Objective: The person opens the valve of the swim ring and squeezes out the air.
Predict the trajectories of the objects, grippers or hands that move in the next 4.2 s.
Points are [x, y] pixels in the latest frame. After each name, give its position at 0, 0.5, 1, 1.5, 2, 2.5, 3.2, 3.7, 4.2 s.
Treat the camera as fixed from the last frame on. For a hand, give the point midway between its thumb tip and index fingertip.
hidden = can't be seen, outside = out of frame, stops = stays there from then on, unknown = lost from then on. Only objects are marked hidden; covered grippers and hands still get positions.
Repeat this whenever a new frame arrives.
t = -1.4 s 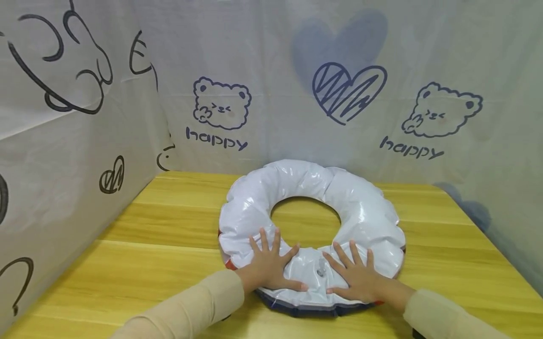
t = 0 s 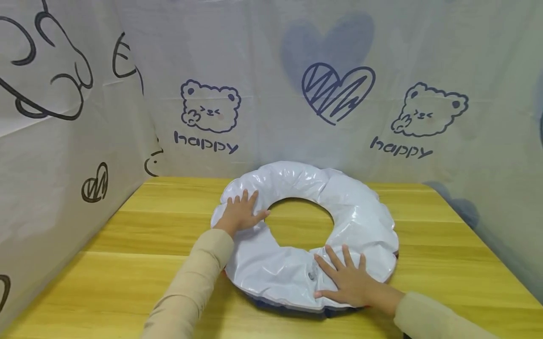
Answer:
left hand: [261, 200] [265, 215] [266, 214] [271, 237] [279, 254] unknown

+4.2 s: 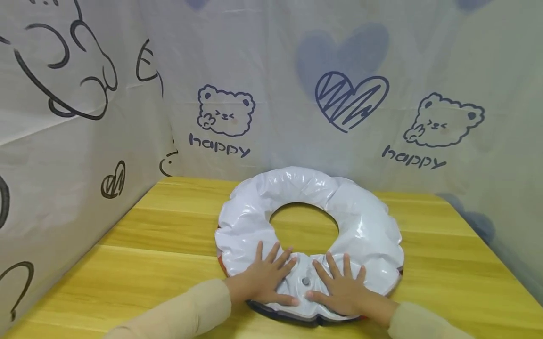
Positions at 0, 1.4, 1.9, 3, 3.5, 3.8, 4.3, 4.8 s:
left hand: [295, 273] [261, 230] [260, 233] [282, 250] [289, 264] [286, 260] [275, 243] [290, 277]
right hand: [307, 270] [335, 239] [336, 240] [323, 258] [317, 263] [319, 263] [319, 229] unknown

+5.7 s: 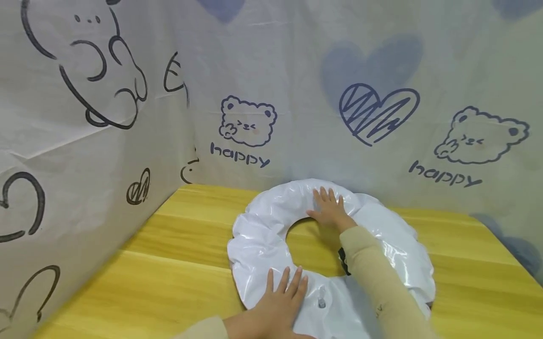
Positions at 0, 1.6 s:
left hand: [308, 298] [285, 268]
right hand: [307, 197] [352, 224]

